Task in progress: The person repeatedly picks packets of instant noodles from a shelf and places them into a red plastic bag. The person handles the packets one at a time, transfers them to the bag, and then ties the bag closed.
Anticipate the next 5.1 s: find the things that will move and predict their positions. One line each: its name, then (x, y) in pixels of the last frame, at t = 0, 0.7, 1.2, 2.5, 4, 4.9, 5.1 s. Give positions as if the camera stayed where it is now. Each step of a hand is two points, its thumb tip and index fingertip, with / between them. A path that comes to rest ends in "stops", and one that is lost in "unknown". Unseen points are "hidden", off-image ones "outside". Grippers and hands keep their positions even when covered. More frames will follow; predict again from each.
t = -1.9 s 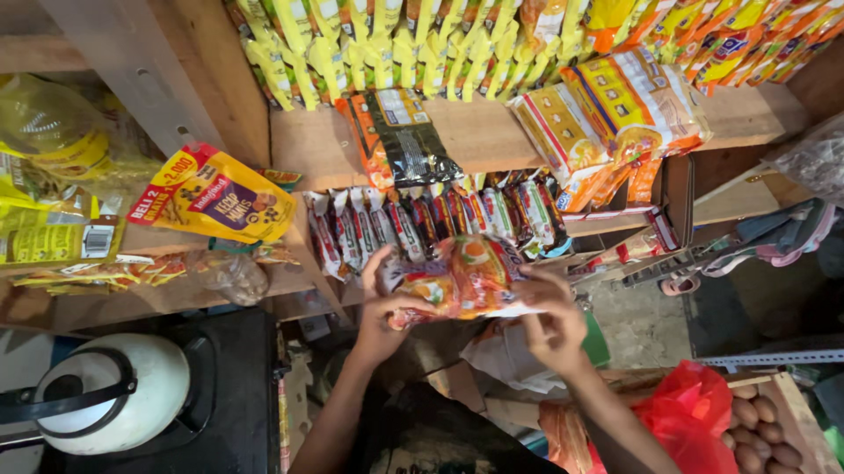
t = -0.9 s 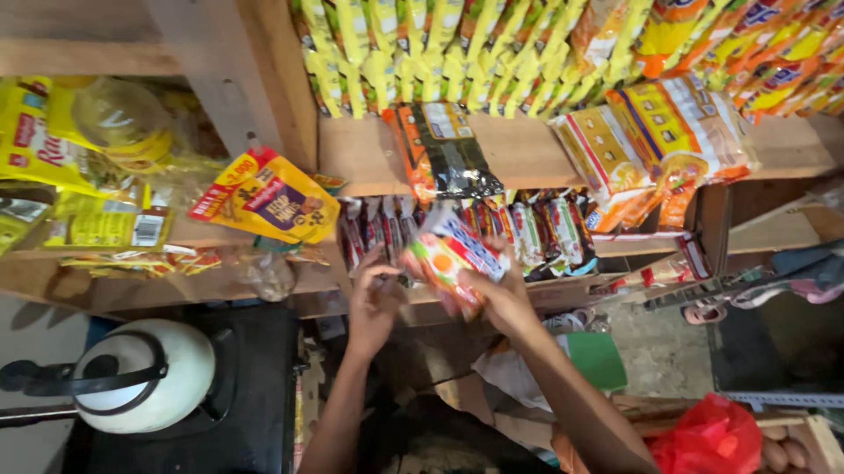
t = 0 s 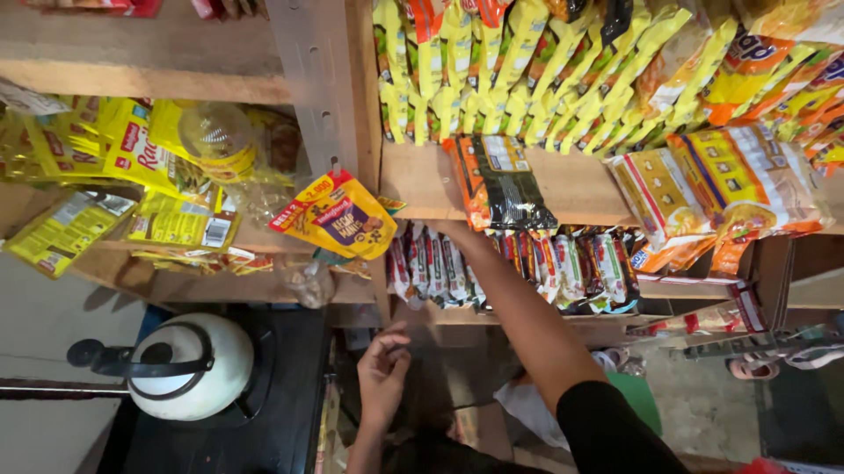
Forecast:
red plastic bag: (762, 467) (762, 467) outside outside outside outside outside
left hand: (406, 352)/(404, 341) (480, 366)/(484, 353) outside outside outside outside outside
right hand: (417, 190)/(434, 154) (532, 341)/(550, 308) outside outside outside outside outside

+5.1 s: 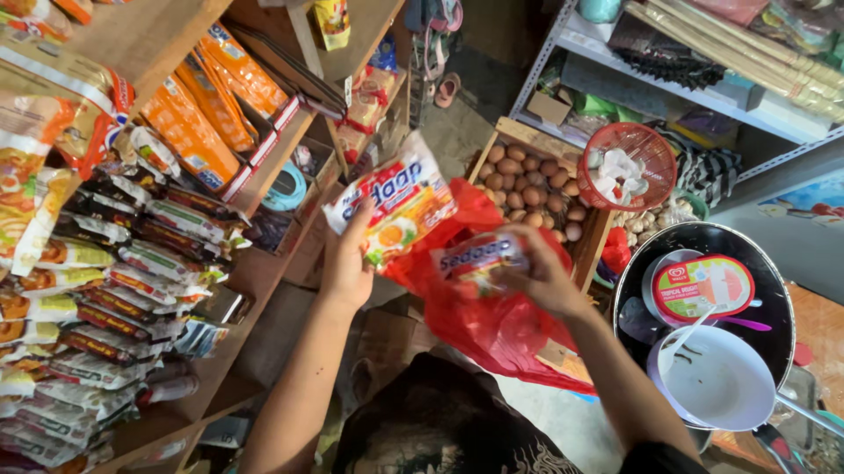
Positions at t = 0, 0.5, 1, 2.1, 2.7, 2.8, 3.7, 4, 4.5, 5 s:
red plastic bag: (485, 309) (479, 317) (419, 278) (386, 226) (428, 294) (461, 301) (518, 285) (521, 290) (497, 231) (300, 322)
white and orange Sedaap noodle packet: (393, 204) (413, 238) (255, 239) hidden hidden hidden hidden hidden hidden hidden
red and white Sedaap noodle packet: (481, 261) (348, 254) hidden hidden hidden hidden hidden hidden hidden hidden
left hand: (369, 203)/(374, 189) (311, 243)/(345, 231) (263, 290)/(315, 262) (326, 323)/(338, 300) (358, 330)/(363, 324) (353, 312)/(356, 318) (553, 241)/(569, 212) (528, 220)/(538, 188) (416, 198)/(424, 153) (266, 300)/(265, 290)
right hand: (497, 279)/(500, 235) (452, 219)/(435, 214) (262, 226)/(267, 204) outside (202, 332)/(170, 320) (317, 285)/(305, 279) (507, 242)/(520, 208) (497, 228)/(509, 194) (384, 217)/(381, 178) (325, 324)/(294, 300)

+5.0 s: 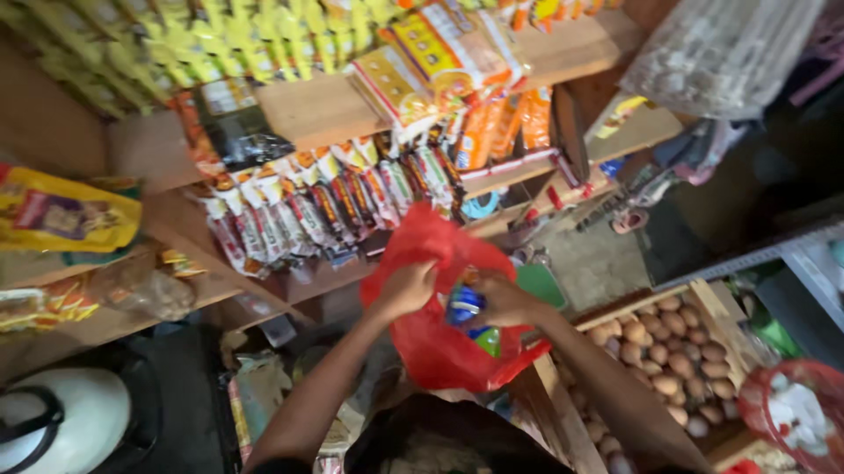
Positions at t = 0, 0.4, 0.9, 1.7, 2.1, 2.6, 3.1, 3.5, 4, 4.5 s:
red plastic bag: (435, 309) (336, 357) (307, 385) (334, 357) (327, 328) (287, 320) (283, 316) (284, 306) (337, 281) (369, 282)
white and red noodle packet: hidden (413, 307) (404, 291) (336, 220) hidden hidden hidden hidden hidden hidden
blue and green sachet: (470, 313) (438, 358) (452, 312) (336, 298) (346, 294) (303, 274) (237, 310) (247, 300) (321, 277) (395, 293)
orange and black noodle packet: (231, 125) (231, 125) (231, 125) (231, 125) (231, 125) (231, 125) (217, 140) (261, 64) (296, 77) (347, 104)
left hand: (437, 275)/(438, 267) (363, 296)/(409, 300) (378, 298)/(400, 311) (325, 314)/(326, 310) (328, 309)/(335, 308) (282, 288)/(290, 283) (221, 329)/(226, 319) (226, 319)/(234, 308) (313, 291)/(321, 289) (398, 296)/(402, 307)
right hand: (467, 329)/(458, 292) (426, 350)/(413, 339) (434, 307)/(426, 293) (337, 247)/(327, 211) (314, 127)/(312, 101) (213, 176)/(168, 117) (197, 133)/(154, 113) (261, 45)/(265, 40) (304, 109)/(324, 53) (445, 321)/(438, 297)

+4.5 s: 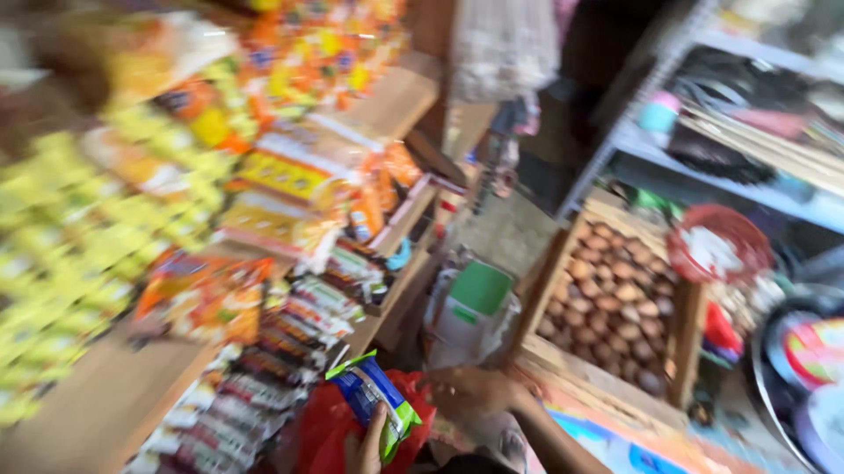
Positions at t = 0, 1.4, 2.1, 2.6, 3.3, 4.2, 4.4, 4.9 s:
red plastic bag: (346, 421) (473, 374) (495, 354) (437, 396) (432, 421) (458, 410) (465, 387) (482, 350)
blue and green sachet: (374, 399) (575, 330) stops
left hand: (380, 411)/(390, 415) (494, 321)/(503, 316) (374, 413)/(355, 409) (320, 443)/(324, 422) outside (354, 418)/(350, 407) (358, 466)/(377, 464) (454, 402)/(453, 393)
right hand: (436, 410)/(413, 393) (525, 326)/(521, 331) (645, 280)/(635, 294) (593, 277)/(596, 263) (514, 321)/(511, 316) (510, 329)/(492, 315) (536, 298)/(524, 289) (532, 274)/(524, 268)

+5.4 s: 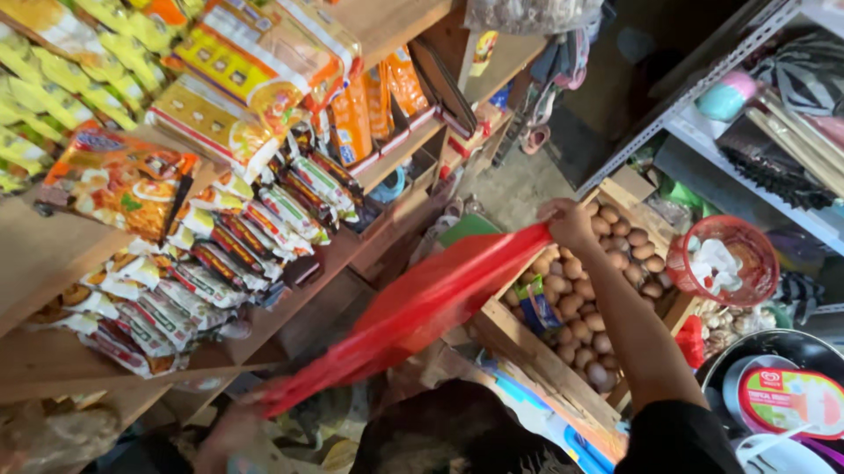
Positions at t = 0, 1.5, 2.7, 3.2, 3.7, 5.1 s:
red plastic bag: (422, 309) (387, 343) (380, 342) (364, 297) (380, 325) (359, 307)
left hand: (274, 391)/(291, 373) (266, 370)/(261, 360) (271, 344)/(266, 345) (376, 309)/(399, 307) (371, 327)/(400, 321) (369, 301)/(408, 299)
right hand: (552, 219)/(542, 210) (495, 265)/(489, 255) (492, 280)/(494, 262) (404, 372)/(387, 360) (415, 360)/(383, 345) (393, 372)/(383, 353)

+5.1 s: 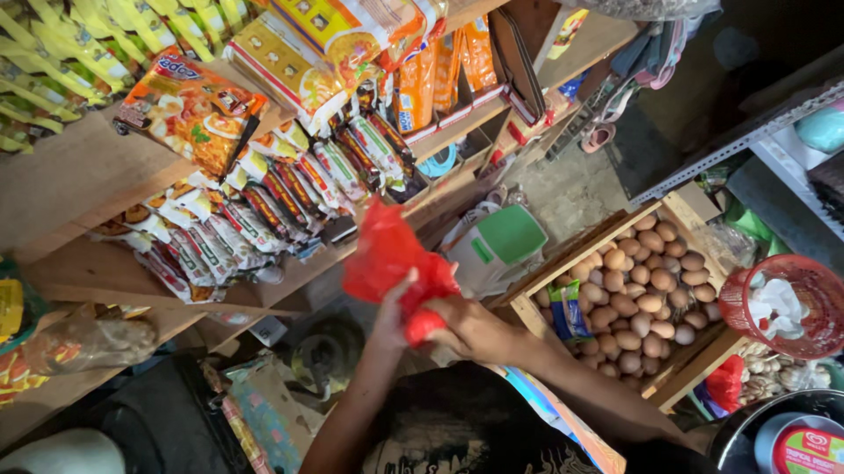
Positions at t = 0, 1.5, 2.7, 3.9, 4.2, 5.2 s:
red plastic bag: (400, 270) (415, 299) (432, 309) (405, 306) (415, 319) (466, 313)
left hand: (408, 266)/(446, 271) (419, 269)/(433, 281) (394, 308)/(414, 265) (422, 308)/(398, 285) (431, 317)/(418, 294) (486, 299)/(473, 300)
right hand: (424, 337)/(417, 317) (441, 356)/(422, 327) (463, 318)/(447, 306) (432, 318)/(423, 291) (433, 333)/(431, 317) (476, 331)/(467, 329)

